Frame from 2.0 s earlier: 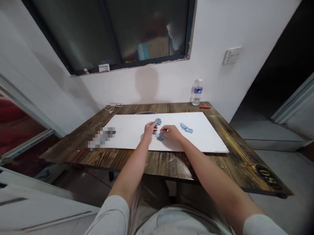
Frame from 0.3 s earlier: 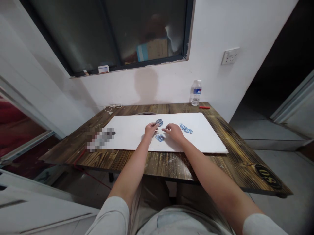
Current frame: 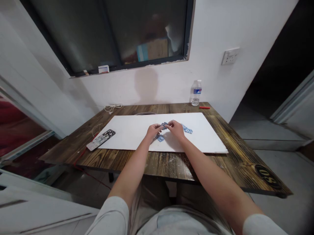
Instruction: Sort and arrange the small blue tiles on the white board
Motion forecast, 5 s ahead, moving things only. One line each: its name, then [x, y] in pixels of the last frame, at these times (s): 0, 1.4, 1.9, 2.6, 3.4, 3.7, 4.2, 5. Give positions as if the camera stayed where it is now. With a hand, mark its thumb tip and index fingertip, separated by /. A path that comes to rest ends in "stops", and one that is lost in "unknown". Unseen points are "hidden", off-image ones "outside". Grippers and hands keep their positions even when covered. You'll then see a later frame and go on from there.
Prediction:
bunch of small blue tiles: [164, 125] [164, 126] [154, 121] [162, 125] [163, 126] [164, 127] [164, 126] [157, 122]
left hand: [165, 126]/[163, 128] [165, 126]/[163, 128] [154, 121]/[153, 124] [163, 125]/[163, 127] [164, 127]/[165, 129] [164, 126]/[164, 128] [164, 125]/[164, 127] [158, 121]/[157, 123]
right hand: [165, 124]/[167, 126] [165, 124]/[167, 126] [159, 139]/[155, 136] [164, 123]/[162, 125] [164, 124]/[161, 124] [165, 123]/[164, 125] [165, 123]/[165, 126] [162, 128]/[165, 131]

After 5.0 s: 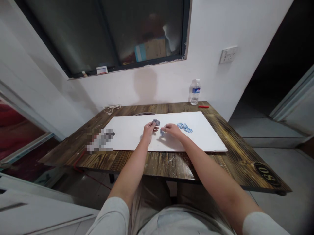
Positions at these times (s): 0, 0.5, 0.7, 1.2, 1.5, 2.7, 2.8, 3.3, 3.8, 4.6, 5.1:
bunch of small blue tiles: [156, 122] [163, 126] [163, 125] [162, 125] [162, 125] [163, 126] [164, 126] [156, 124] [163, 125] stops
left hand: [157, 121]/[156, 123] [163, 125]/[162, 127] [164, 127]/[163, 127] [163, 126]/[161, 126] [163, 126]/[162, 127] [164, 126]/[161, 127] [164, 127]/[162, 128] [157, 122]/[155, 125] [164, 126]/[162, 127] stops
right hand: [161, 128]/[165, 131] [162, 126]/[165, 126] [164, 124]/[166, 126] [166, 122]/[167, 124] [164, 124]/[163, 124] [165, 122]/[166, 123] [164, 122]/[166, 124] [164, 127]/[164, 125] [164, 125]/[166, 127] stops

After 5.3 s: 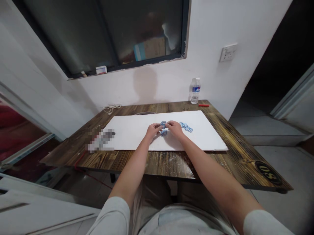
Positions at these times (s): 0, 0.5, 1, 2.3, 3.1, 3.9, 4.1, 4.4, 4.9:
bunch of small blue tiles: [164, 124] [163, 125] [157, 125] [163, 126] [161, 133] [161, 133] [164, 133] [164, 131] [165, 131]
left hand: [164, 126]/[162, 126] [163, 125]/[161, 126] [157, 124]/[155, 125] [162, 126]/[160, 128] [156, 129]/[160, 125] [156, 126]/[158, 125] [164, 130]/[164, 126] [165, 132]/[167, 130] [165, 132]/[168, 130]
right hand: [166, 124]/[166, 127] [166, 125]/[166, 127] [168, 127]/[169, 131] [162, 127]/[164, 127] [179, 119]/[176, 114] [165, 129]/[163, 128] [170, 125]/[167, 121] [182, 130]/[185, 127] [166, 129]/[165, 125]

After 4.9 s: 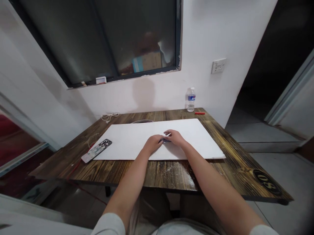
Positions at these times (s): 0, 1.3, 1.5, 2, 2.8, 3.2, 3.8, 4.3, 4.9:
left hand: [163, 141]/[166, 139] [167, 147]/[168, 138] [162, 141]/[165, 140] [163, 143]/[165, 142] [157, 138]/[156, 135] [167, 142]/[167, 137] [162, 140]/[162, 135] [157, 137]/[157, 134] [161, 138]/[159, 132]
right hand: [165, 137]/[164, 134] [165, 133]/[163, 126] [173, 132]/[170, 129] [167, 132]/[165, 131] [167, 142]/[167, 135] [166, 141]/[167, 135] [165, 141]/[163, 139] [164, 146]/[165, 141] [165, 144]/[165, 136]

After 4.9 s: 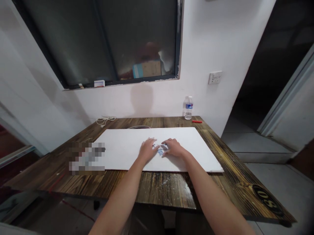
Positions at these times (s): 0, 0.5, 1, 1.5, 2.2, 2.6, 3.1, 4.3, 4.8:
bunch of small blue tiles: [161, 149] [162, 145] [159, 148] [156, 145] [157, 145] [159, 145] [155, 143] [160, 149] [162, 151]
left hand: [158, 146]/[157, 140] [162, 147]/[162, 141] [159, 148]/[160, 146] [152, 145]/[154, 141] [153, 146]/[154, 144] [161, 150]/[160, 145] [151, 146]/[153, 142] [157, 145]/[156, 148] [162, 153]/[161, 147]
right hand: [163, 153]/[162, 144] [166, 142]/[164, 142] [160, 147]/[161, 150] [167, 141]/[163, 140] [164, 146]/[160, 146] [166, 146]/[161, 147] [164, 146]/[160, 146] [165, 144]/[164, 138] [168, 143]/[165, 146]

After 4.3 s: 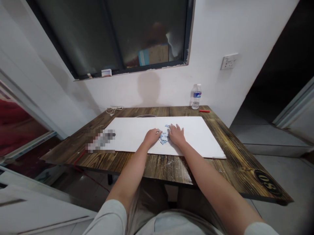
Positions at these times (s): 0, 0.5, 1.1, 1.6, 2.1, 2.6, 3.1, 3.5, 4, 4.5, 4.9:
left hand: [162, 132]/[161, 134] [166, 139]/[166, 134] [169, 144]/[170, 133] [160, 132]/[162, 131] [167, 137]/[168, 138] [160, 132]/[161, 131] [164, 132]/[164, 132] [163, 136]/[164, 131] [159, 133]/[159, 131] [165, 136]/[167, 134] [154, 132]/[156, 130]
right hand: [169, 131]/[168, 126] [172, 130]/[169, 133] [172, 130]/[168, 130] [168, 131]/[166, 129] [166, 132]/[166, 127] [167, 128]/[168, 133] [165, 128]/[165, 135] [169, 125]/[166, 130] [162, 132]/[161, 136] [166, 132]/[163, 131] [161, 136]/[160, 138]

